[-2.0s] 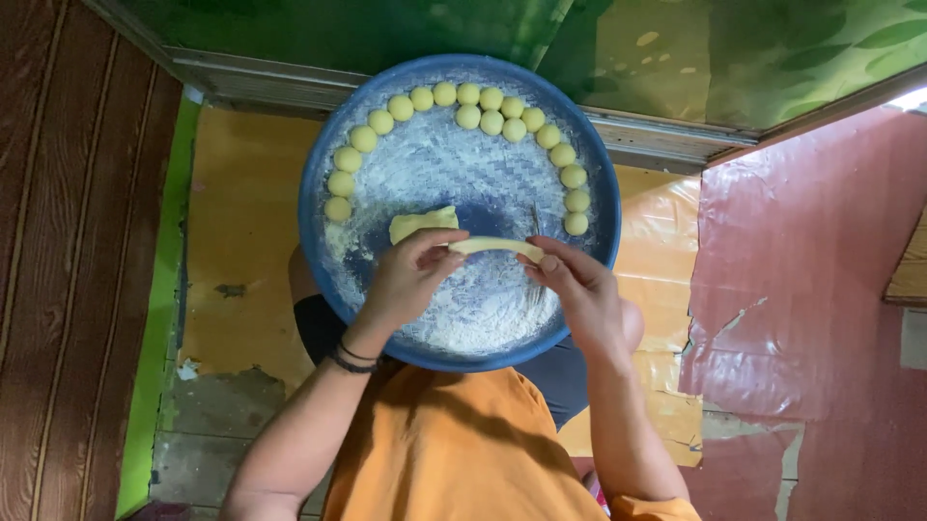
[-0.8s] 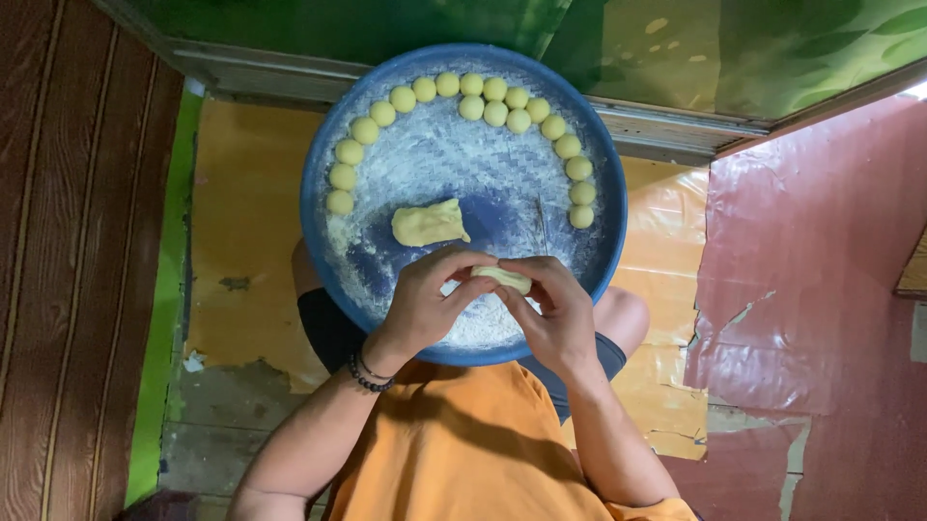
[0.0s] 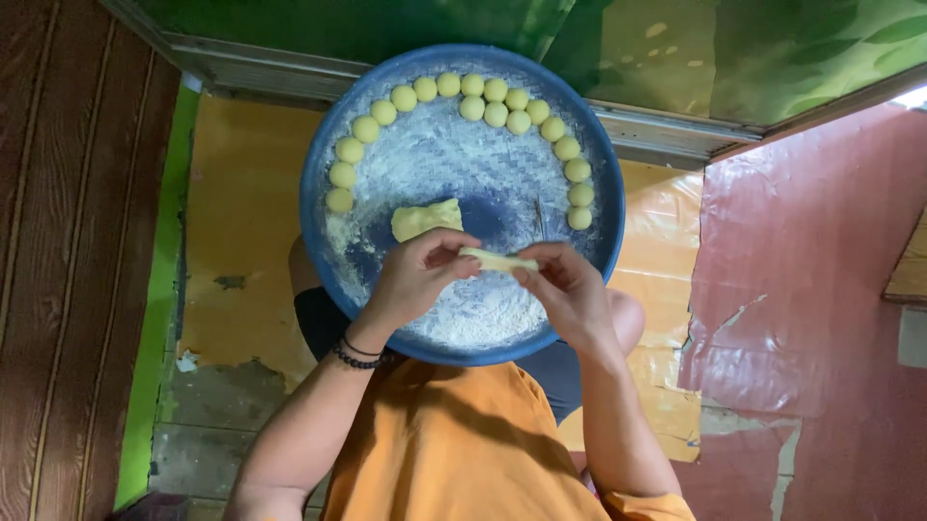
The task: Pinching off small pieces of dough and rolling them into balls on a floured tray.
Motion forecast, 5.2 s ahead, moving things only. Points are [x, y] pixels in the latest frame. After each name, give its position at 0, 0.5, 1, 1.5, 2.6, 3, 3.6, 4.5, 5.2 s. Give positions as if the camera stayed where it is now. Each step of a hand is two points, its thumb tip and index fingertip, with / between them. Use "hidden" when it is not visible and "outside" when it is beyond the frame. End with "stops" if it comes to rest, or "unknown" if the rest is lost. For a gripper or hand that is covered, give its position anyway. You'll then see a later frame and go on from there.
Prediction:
small piece of yellow dough: [498, 260] [492, 261] [494, 245] [491, 264] [497, 267] [496, 261] [481, 238] [491, 265] [489, 255]
left hand: [482, 261]/[479, 246] [459, 258]/[462, 242] [486, 265]/[481, 240] [498, 275]/[494, 244] [475, 269]/[486, 254] [463, 264]/[472, 249] [486, 261]/[475, 226] [488, 272]/[489, 251] [465, 251]/[470, 237]
right hand: [523, 270]/[521, 256] [535, 268]/[532, 256] [501, 271]/[506, 244] [500, 280]/[507, 258] [520, 269]/[519, 245] [532, 262]/[527, 248] [476, 294]/[487, 249] [516, 263]/[508, 253] [526, 263]/[525, 253]

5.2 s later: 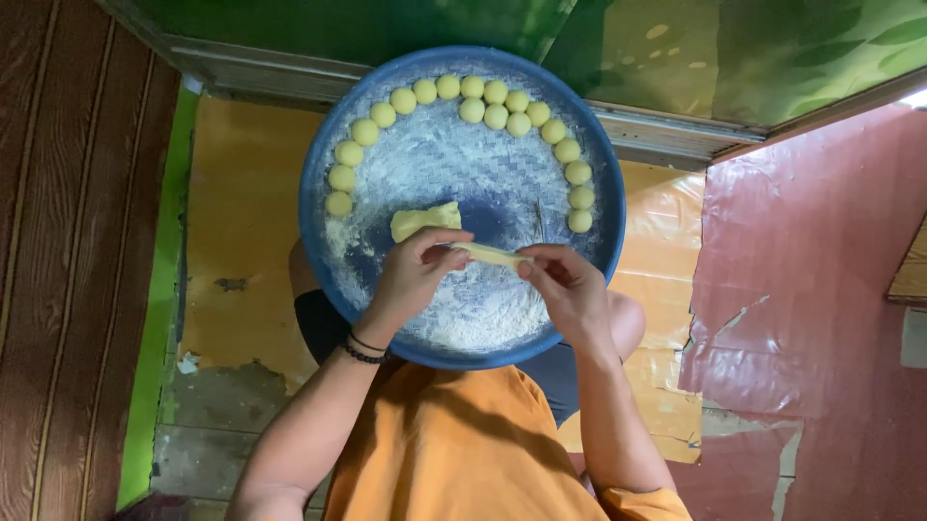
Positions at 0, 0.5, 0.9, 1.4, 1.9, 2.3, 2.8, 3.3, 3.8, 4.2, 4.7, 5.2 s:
left hand: [466, 251]/[470, 237] [475, 258]/[471, 227] [490, 270]/[491, 237] [481, 261]/[487, 244] [491, 268]/[489, 242] [464, 254]/[470, 241] [466, 251]/[468, 235] [478, 250]/[477, 228] [483, 267]/[490, 242] [494, 271]/[496, 247] [481, 264]/[481, 247] [469, 257]/[469, 239]
right hand: [527, 263]/[525, 253] [490, 291]/[493, 245] [503, 269]/[505, 241] [520, 264]/[514, 250] [515, 270]/[519, 248] [534, 260]/[531, 246] [532, 257]/[532, 247] [492, 295]/[507, 242] [509, 277]/[517, 246] [505, 283]/[507, 249] [523, 265]/[521, 247] [523, 252]/[532, 242]

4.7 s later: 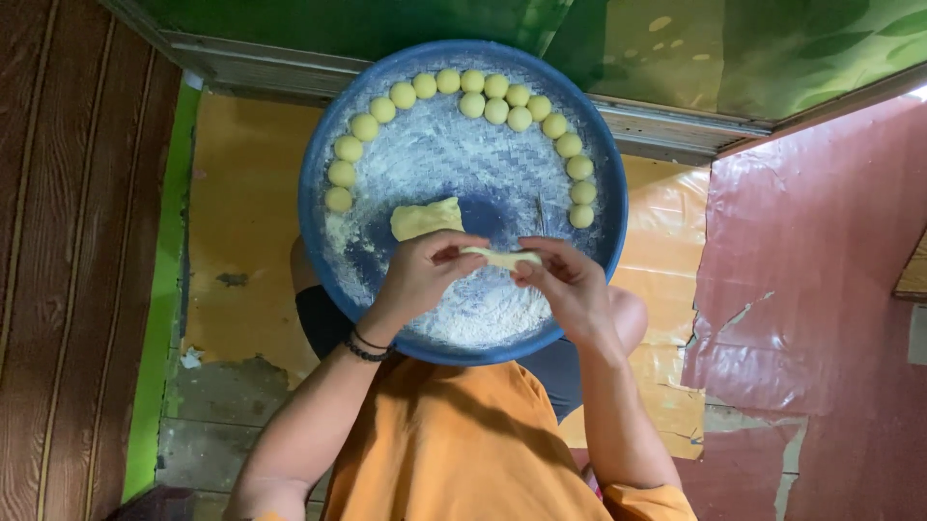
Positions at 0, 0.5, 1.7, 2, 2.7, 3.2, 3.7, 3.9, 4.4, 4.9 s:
left hand: [483, 262]/[483, 245] [471, 255]/[471, 237] [464, 217]/[528, 212] [469, 216]/[526, 195] [497, 223]/[544, 213] [469, 195]/[515, 182] [457, 198]/[523, 196] [436, 241]/[510, 189] [451, 203]/[499, 178] [456, 196]/[517, 195]
right hand: [525, 263]/[523, 245] [525, 250]/[534, 240] [444, 281]/[458, 206] [459, 262]/[483, 174] [496, 244]/[526, 152] [453, 247]/[475, 168] [465, 227]/[481, 157] [455, 236]/[476, 154] [480, 210]/[487, 161] [420, 263]/[426, 193]

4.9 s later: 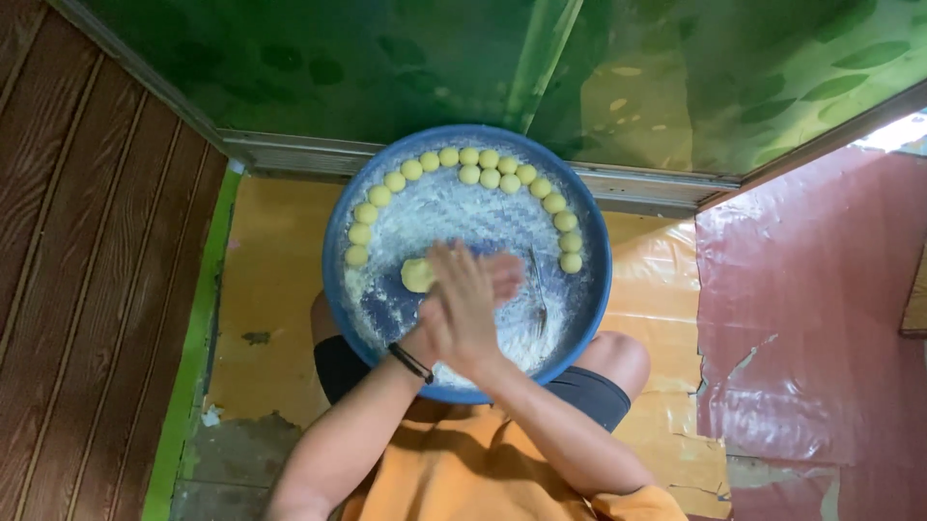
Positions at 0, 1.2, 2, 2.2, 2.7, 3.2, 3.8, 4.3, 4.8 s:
left hand: [453, 252]/[506, 249] [461, 265]/[505, 257] [485, 271]/[548, 326] [460, 273]/[509, 261] [502, 292]/[522, 262] [448, 272]/[479, 244] [477, 286]/[507, 268] [439, 260]/[485, 250] [479, 310]/[523, 299]
right hand: [422, 308]/[427, 250] [457, 291]/[471, 243] [439, 323]/[448, 266] [466, 308]/[469, 260] [446, 297]/[454, 253] [447, 295]/[452, 248] [420, 300]/[448, 244] [422, 326]/[429, 274] [454, 290]/[474, 242]

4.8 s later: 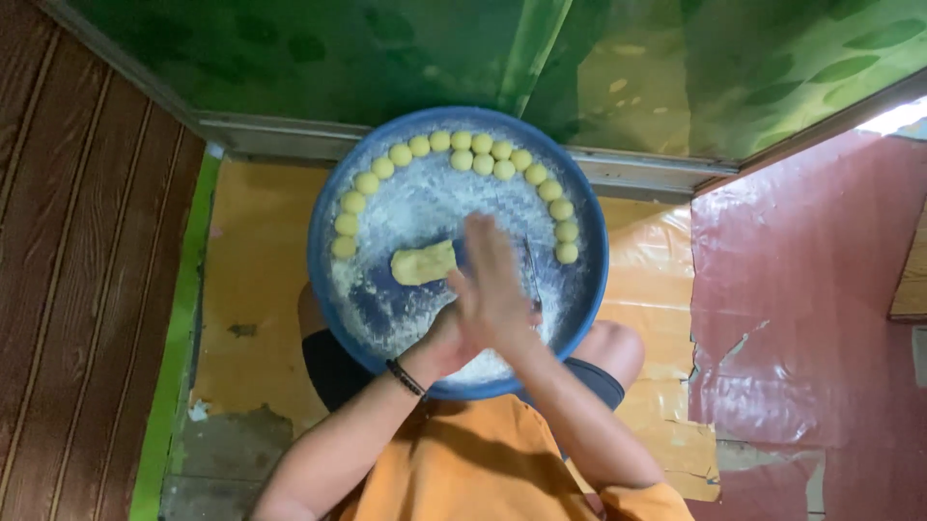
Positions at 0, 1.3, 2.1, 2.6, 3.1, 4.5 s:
left hand: [472, 293]/[518, 281] [453, 265]/[517, 240] [441, 233]/[493, 207] [445, 242]/[494, 227] [476, 257]/[536, 242] [423, 247]/[494, 225]
right hand: [446, 273]/[466, 222] [468, 286]/[447, 262] [457, 311]/[457, 271] [609, 309]/[633, 244] [449, 329]/[453, 241] [485, 343]/[502, 338]

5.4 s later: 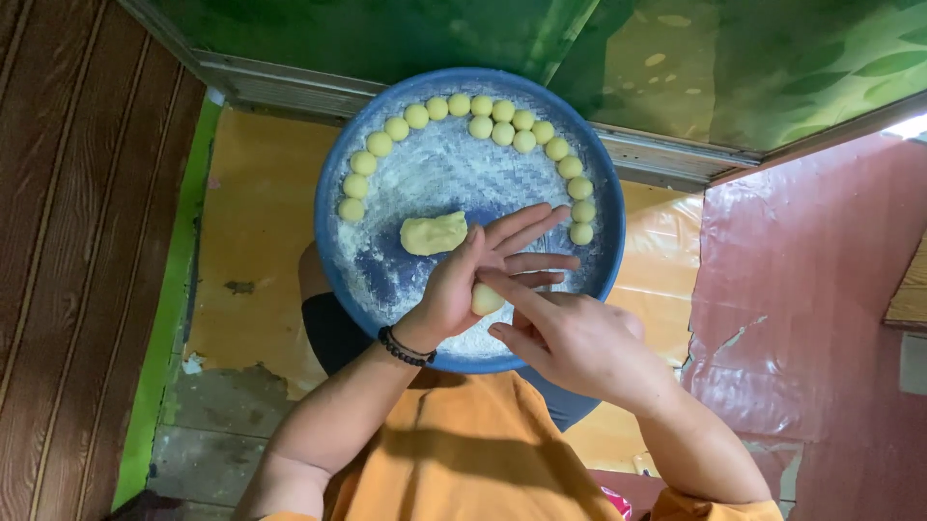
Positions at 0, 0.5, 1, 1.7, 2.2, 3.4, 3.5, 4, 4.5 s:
small piece of yellow dough: [488, 297] [494, 279] stops
left hand: [474, 227]/[549, 207] [543, 284]/[527, 223] [505, 223]/[551, 210] [462, 208]/[529, 185] [462, 209]/[534, 197] [475, 212]/[537, 216] [475, 208]/[540, 206] [475, 208]/[543, 211] [477, 212]/[537, 218]
right hand: [503, 331]/[495, 289] [474, 293]/[470, 235] [510, 260]/[487, 231] [497, 288]/[489, 254] [488, 288]/[486, 254] [487, 296]/[496, 253] [488, 292]/[489, 253] [492, 292]/[488, 263] [488, 297]/[492, 268]

